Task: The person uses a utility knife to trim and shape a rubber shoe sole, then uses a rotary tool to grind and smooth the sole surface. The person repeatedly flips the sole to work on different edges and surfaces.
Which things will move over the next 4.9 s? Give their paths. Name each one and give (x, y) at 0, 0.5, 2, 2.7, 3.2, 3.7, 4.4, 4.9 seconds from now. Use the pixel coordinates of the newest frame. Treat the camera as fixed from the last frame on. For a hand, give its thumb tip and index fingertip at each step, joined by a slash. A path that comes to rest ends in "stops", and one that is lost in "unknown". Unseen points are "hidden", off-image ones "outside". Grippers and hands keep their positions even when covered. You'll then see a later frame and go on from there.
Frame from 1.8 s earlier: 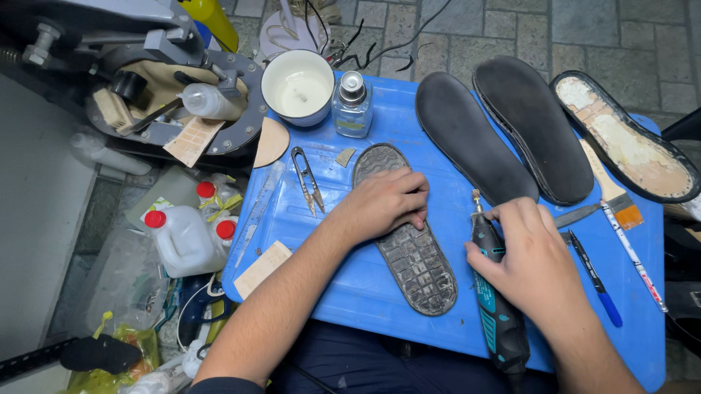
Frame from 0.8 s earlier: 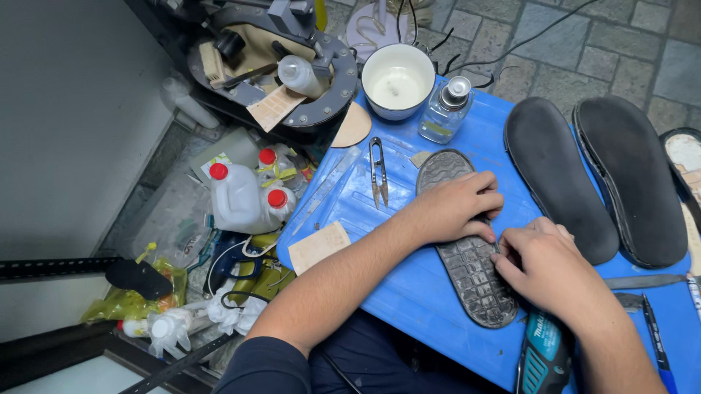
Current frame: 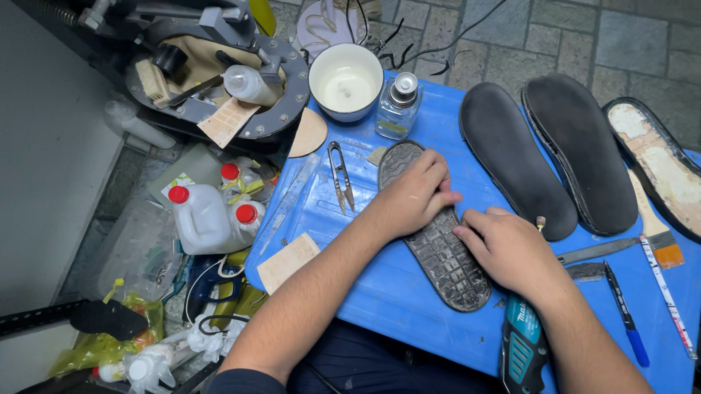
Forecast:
worn treaded rubber sole: (435, 230) (438, 245) (440, 252) (447, 257) (434, 247) (432, 259) (442, 233) (444, 235)
wide dark rubber scrap: hidden hidden hidden hidden (439, 181) (439, 195) (412, 168) (389, 182)
left hand: (458, 205)/(441, 183) (468, 222)/(464, 211) (457, 252)/(469, 215) (461, 212)/(464, 204) (438, 161)/(442, 167) (443, 168)/(446, 185) (418, 145)/(427, 153) (415, 233)/(412, 209)
right hand: (459, 231)/(468, 230) (459, 230)/(462, 225) (463, 234)/(445, 214) (457, 240)/(441, 216) (449, 249)/(433, 219) (444, 246)/(433, 199) (462, 222)/(463, 174) (463, 220)/(478, 172)

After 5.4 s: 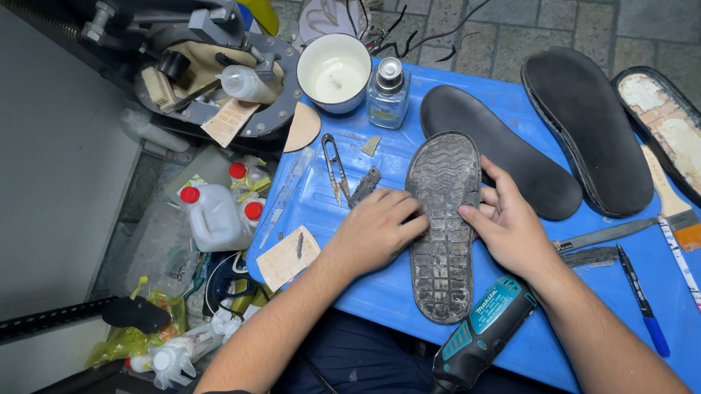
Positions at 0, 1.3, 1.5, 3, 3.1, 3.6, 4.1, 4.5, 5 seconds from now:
worn treaded rubber sole: (442, 227) (438, 230) (439, 229) (469, 221) (473, 221) (469, 228) (465, 226) (468, 220) (451, 233)
left hand: (418, 236)/(424, 221) (428, 241)/(423, 217) (418, 237)/(425, 222) (460, 270)/(430, 242) (465, 271)/(437, 244) (466, 259)/(452, 237) (464, 260)/(439, 240) (467, 250)/(437, 239) (448, 248)/(419, 240)
right hand: (464, 210)/(480, 159) (463, 210)/(475, 160) (463, 210)/(477, 160) (447, 233)/(455, 204) (449, 228)/(456, 208) (460, 205)/(461, 206) (448, 232)/(446, 191) (447, 203)/(442, 198) (433, 211)/(439, 202)

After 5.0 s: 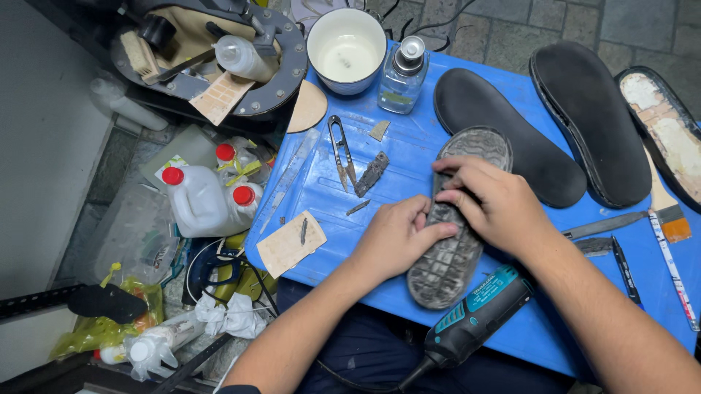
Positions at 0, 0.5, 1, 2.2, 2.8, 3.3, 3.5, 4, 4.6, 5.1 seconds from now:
worn treaded rubber sole: (460, 217) (411, 242) (425, 254) (425, 245) (434, 232) (430, 233) (431, 229) (422, 232) (427, 231) (428, 230)
teal and black rotary tool: (487, 304) (487, 304) (487, 304) (487, 304) (487, 304) (487, 304) (487, 304) (487, 304) (491, 308) (556, 245)
dark rubber strip: hidden hidden hidden (446, 198) (455, 190) (509, 180) (491, 182) (297, 158) hidden hidden
left hand: (457, 232)/(425, 224) (428, 256)/(403, 230) (439, 243)/(402, 228) (421, 249)/(415, 216) (447, 242)/(417, 206) (469, 215)/(436, 190) (459, 207)/(444, 163) (310, 165)/(300, 148) (410, 210)/(402, 193) (511, 321)/(501, 260)
right hand: (443, 195)/(449, 185) (402, 225)/(427, 210) (417, 229)/(424, 221) (418, 239)/(447, 201) (459, 186)/(450, 189) (517, 151)/(506, 159) (510, 167)/(499, 163) (512, 244)/(519, 218) (483, 301)/(517, 267) (555, 230)/(557, 194)

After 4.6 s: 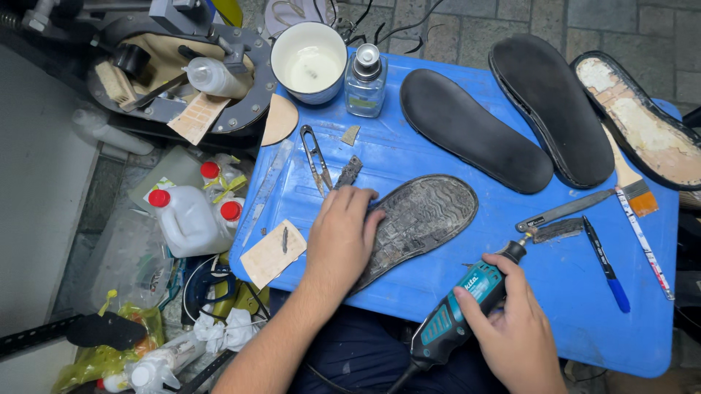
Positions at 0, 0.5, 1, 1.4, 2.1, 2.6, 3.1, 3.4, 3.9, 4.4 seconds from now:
worn treaded rubber sole: (400, 230) (401, 228) (401, 228) (401, 228) (391, 214) stops
teal and black rotary tool: (471, 299) (524, 232) (514, 214) (530, 218) (545, 238) (509, 222) (499, 216) (496, 223) (489, 233) (494, 228)
left hand: (381, 211)/(372, 195) (484, 309)/(473, 251) (496, 303)/(466, 227) (517, 302)/(488, 225) (415, 180)/(424, 135) (395, 178)/(432, 119) (398, 179)/(437, 117) stops
right hand: (463, 293)/(493, 257) (521, 217)/(522, 183) (521, 182)/(507, 165) (550, 197)/(528, 171) (511, 227)/(528, 182) (475, 238)/(476, 184) (468, 232)/(470, 179) (466, 239)/(465, 186) (462, 247)/(459, 195) (464, 243)/(463, 192)

